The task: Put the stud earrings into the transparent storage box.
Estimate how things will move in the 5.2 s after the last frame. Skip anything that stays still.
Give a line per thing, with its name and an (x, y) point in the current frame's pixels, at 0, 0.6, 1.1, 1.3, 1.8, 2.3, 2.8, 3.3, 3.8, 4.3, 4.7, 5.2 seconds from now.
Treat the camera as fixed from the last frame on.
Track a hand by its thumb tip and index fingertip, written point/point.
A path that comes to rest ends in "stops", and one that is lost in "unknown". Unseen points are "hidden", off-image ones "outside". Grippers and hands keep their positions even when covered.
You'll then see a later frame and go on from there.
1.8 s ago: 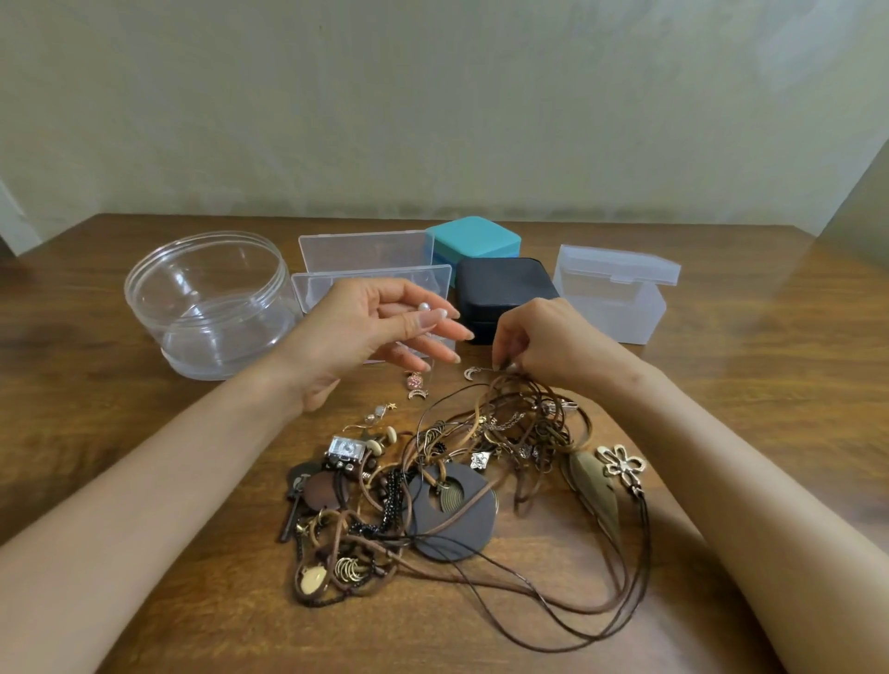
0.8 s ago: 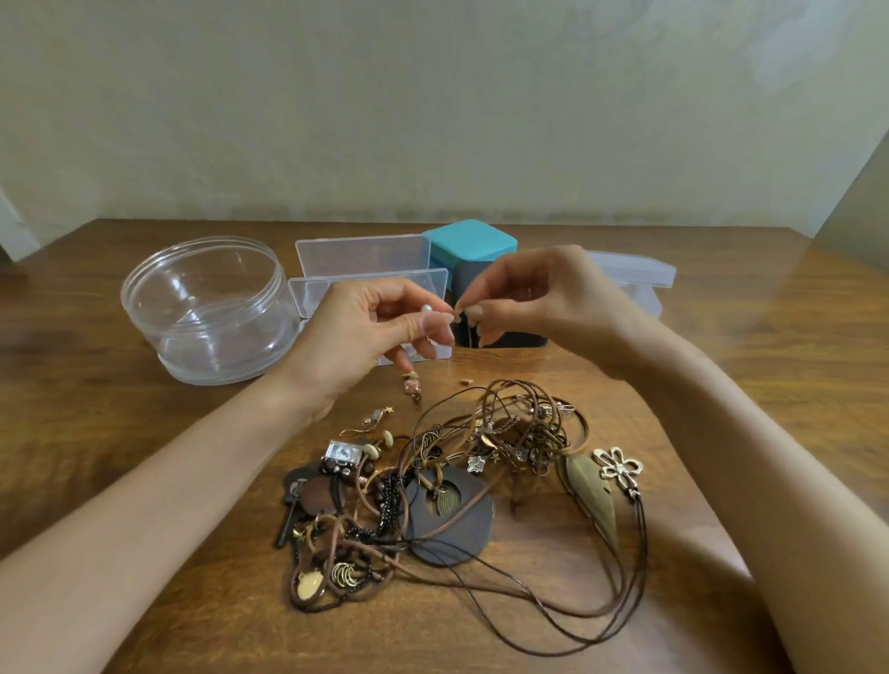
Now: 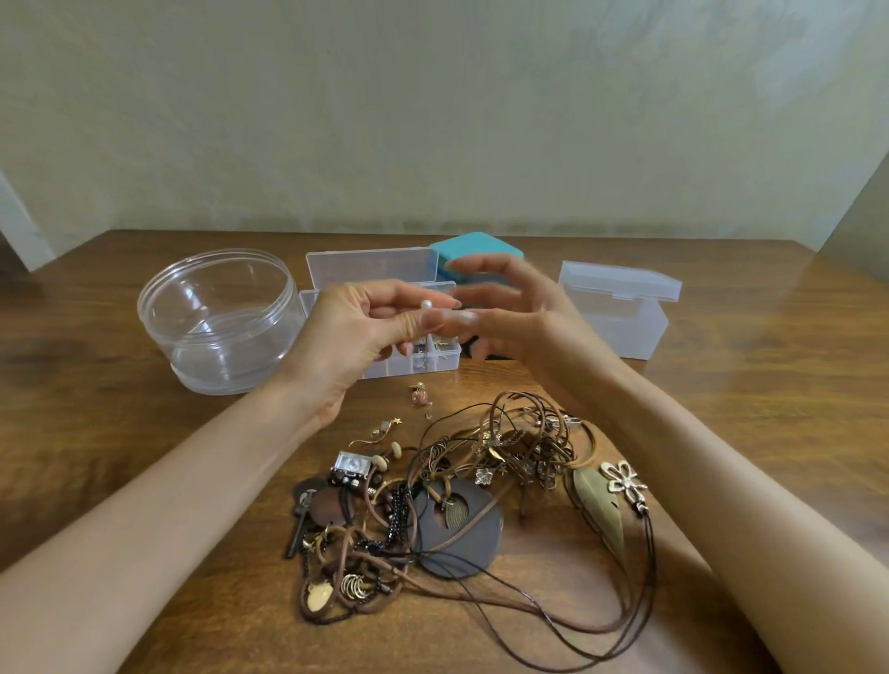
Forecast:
pearl stud earring: (426, 304) (413, 304) hidden hidden hidden (394, 348) (394, 348) (394, 348) (394, 348) (394, 348) hidden hidden
small crescent stud earring: (453, 311) (436, 315) (399, 328) (387, 332) (388, 340) hidden hidden hidden hidden hidden hidden hidden
left hand: (450, 318)/(455, 305) (430, 308)/(426, 296) (380, 338)/(386, 341) (381, 336)/(385, 346) (385, 338)/(380, 345) (376, 329)/(379, 344) (468, 473)/(466, 441) (452, 468)/(460, 449) (447, 507)/(461, 449) (453, 512)/(469, 437) (466, 401)/(475, 393) (477, 408)/(481, 381)
right hand: (451, 324)/(449, 272) (457, 311)/(449, 324) (415, 300)/(417, 305) (394, 319)/(405, 313) (391, 324)/(388, 319) (438, 322)/(432, 314) (501, 439)/(482, 433) (501, 483)/(469, 470) (515, 421)/(497, 407) (486, 442)/(473, 424) (483, 428)/(477, 416) (483, 395)/(481, 391)

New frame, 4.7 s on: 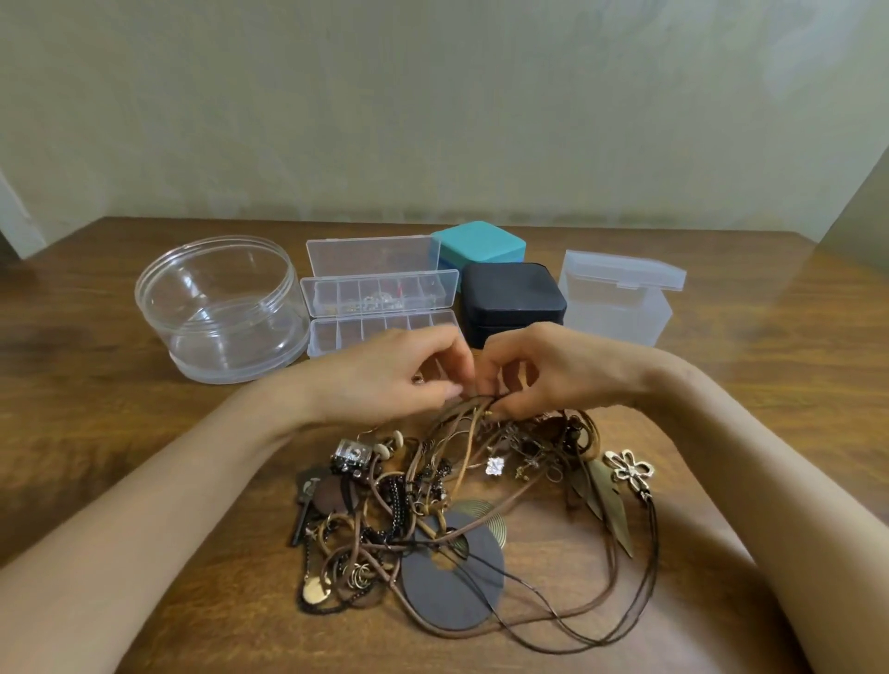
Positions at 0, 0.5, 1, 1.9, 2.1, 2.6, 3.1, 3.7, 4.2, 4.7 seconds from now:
pink and gold stud earring: hidden (481, 378) (463, 377) (473, 351) (469, 352) (484, 346) (467, 342) (466, 339) (462, 339) (466, 328)
left hand: (471, 390)/(481, 382) (482, 397)/(487, 369) (462, 379)/(464, 363) (469, 362)/(470, 336) (466, 363)/(470, 340) (474, 313)/(465, 304) (470, 351)/(471, 320) (457, 346)/(458, 319) (459, 329)/(462, 320) (464, 322)/(458, 311)
right hand: (487, 417)/(481, 405) (487, 383)/(485, 379) (501, 386)/(505, 375) (473, 375)/(475, 368) (481, 364)/(472, 357) (486, 355)/(474, 346) (480, 345)/(470, 339) (489, 337)/(476, 313) (471, 351)/(471, 329) (472, 334)/(476, 322)

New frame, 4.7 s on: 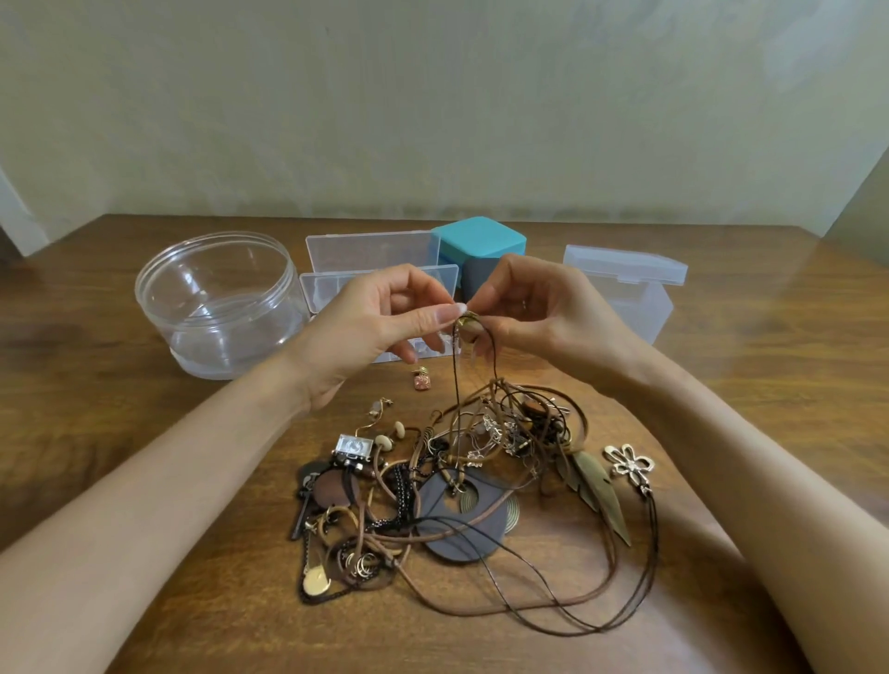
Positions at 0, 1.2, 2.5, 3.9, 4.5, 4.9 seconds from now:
pink and gold stud earring: (465, 322) (472, 301) (471, 315) (456, 309) (471, 311) (475, 300)
small silver chain earring: hidden hidden (470, 338) (453, 324) (459, 330) (462, 321)
left hand: (463, 316)/(457, 305) (458, 318)/(463, 309) (447, 316)/(455, 299) (452, 323)/(457, 289) (456, 328)/(456, 313) (475, 299)/(478, 316)
right hand: (471, 329)/(475, 316) (481, 308)/(486, 292) (483, 316)/(472, 299) (450, 337)/(460, 306) (468, 324)/(478, 314) (483, 321)/(482, 308)

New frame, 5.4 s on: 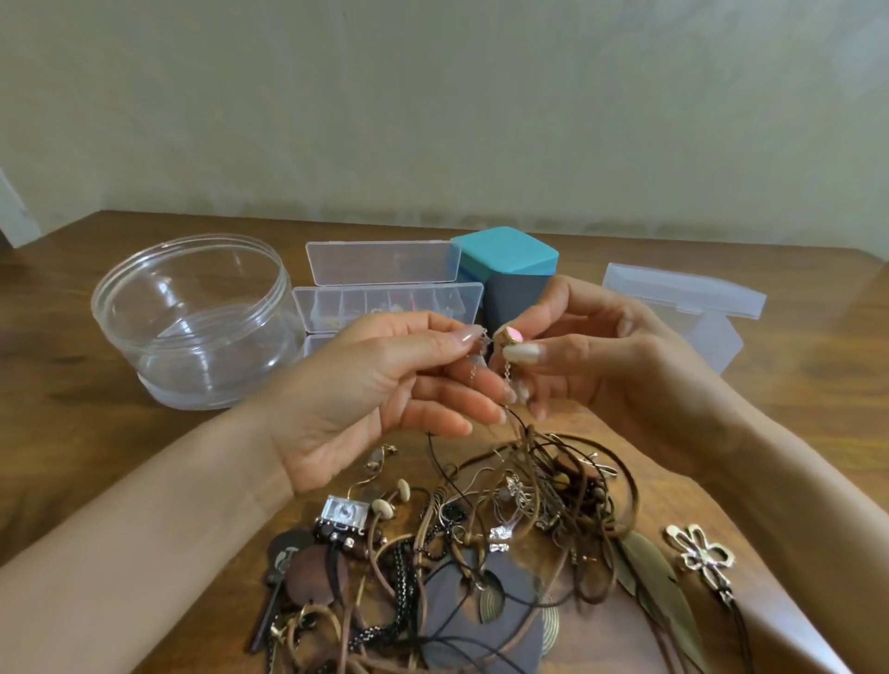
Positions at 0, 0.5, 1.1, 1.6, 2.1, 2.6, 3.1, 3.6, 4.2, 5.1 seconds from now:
pink and gold stud earring: (508, 336) (494, 358) (479, 356) (496, 340) (499, 339) (480, 348) (509, 323) (513, 325) (541, 296) (498, 366)
small silver chain earring: (479, 356) (477, 390) (469, 376) (510, 363) (513, 360) (489, 365) (494, 358) (507, 342) (458, 353) hidden
left hand: (482, 343)/(498, 352) (487, 363)/(492, 371) (483, 349)/(490, 355) (500, 361)/(496, 348) (510, 364)/(508, 370) (484, 369)/(487, 374) (514, 377)/(503, 367) (499, 341)/(505, 337) (466, 339)/(453, 342) (434, 396)/(429, 383)
right hand: (507, 388)/(523, 355) (505, 367)/(506, 364) (493, 367)/(481, 350) (505, 339)/(507, 327) (508, 339)/(506, 333) (490, 360)/(495, 351) (511, 325)/(523, 319) (522, 331)/(524, 322) (552, 315)/(553, 307) (504, 367)/(510, 357)

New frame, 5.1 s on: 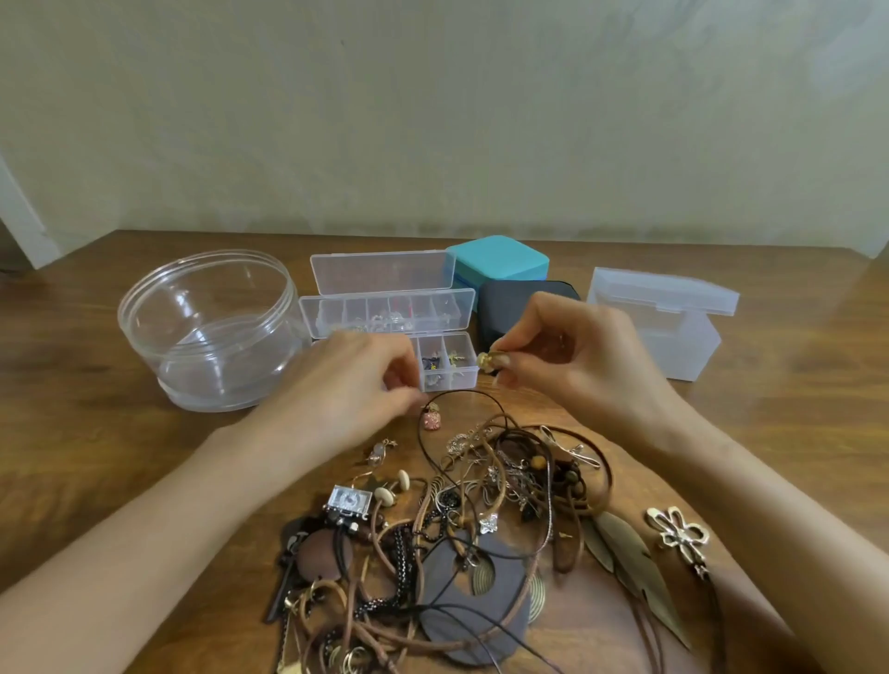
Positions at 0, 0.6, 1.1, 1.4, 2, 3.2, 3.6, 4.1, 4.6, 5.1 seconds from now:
pink and gold stud earring: (432, 417) (432, 417) (432, 417) (444, 415) (451, 364) (375, 363) stops
pink and gold stud earring: (488, 363) (483, 435) (502, 375) (501, 373) (498, 369) hidden (375, 357) stops
gold hook earring with crystal: (379, 452) (379, 452) (379, 452) (379, 452) (379, 452) (379, 452) (379, 452) (379, 452) (398, 435) (412, 423)
left hand: (431, 394)/(427, 382) (421, 403)/(453, 401) (444, 412)/(444, 400) (445, 409)/(450, 400) (453, 364)/(462, 361) (366, 283)/(373, 270) (342, 269)/(348, 258) (444, 338)/(444, 344) (450, 437)/(451, 408) (428, 444)/(427, 414)
right hand: (495, 364)/(499, 354) (488, 427)/(467, 425) (503, 370)/(501, 365) (504, 368)/(499, 365) (494, 358)/(488, 364) (394, 328)/(384, 321) (449, 318)/(430, 303) (542, 342)/(530, 338) (536, 355)/(523, 353) (517, 373)/(506, 371)

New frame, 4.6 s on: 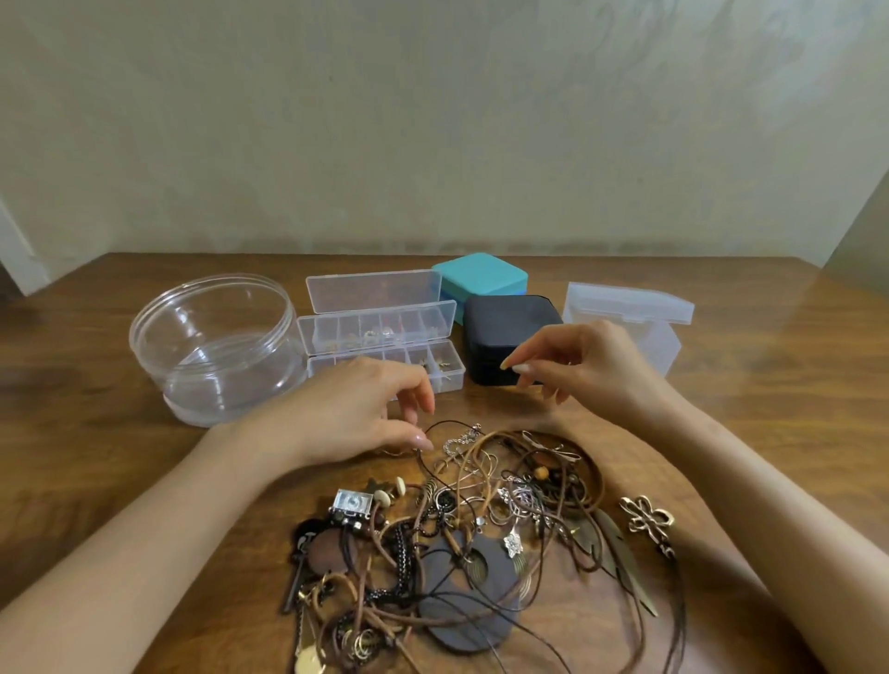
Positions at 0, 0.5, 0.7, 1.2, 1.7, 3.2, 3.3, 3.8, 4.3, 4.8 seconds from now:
gold dangling hook earring: hidden hidden hidden hidden hidden (482, 442) (474, 441) (448, 415) (379, 419) hidden
left hand: (442, 442)/(442, 416) (421, 450)/(420, 421) (398, 428)/(392, 418) (443, 417)/(435, 403) (452, 531)/(454, 448) (502, 429)/(496, 423) (500, 422)/(493, 418) (454, 390)/(442, 387) (394, 409)/(391, 399) (474, 380)/(456, 375)
right hand: (517, 365)/(505, 363) (500, 381)/(491, 380) (506, 385)/(496, 384) (511, 429)/(503, 423) (520, 504)/(472, 483) (513, 435)/(522, 417) (518, 434)/(523, 419) (582, 491)/(558, 488) (511, 480)/(501, 470) (508, 460)/(514, 458)

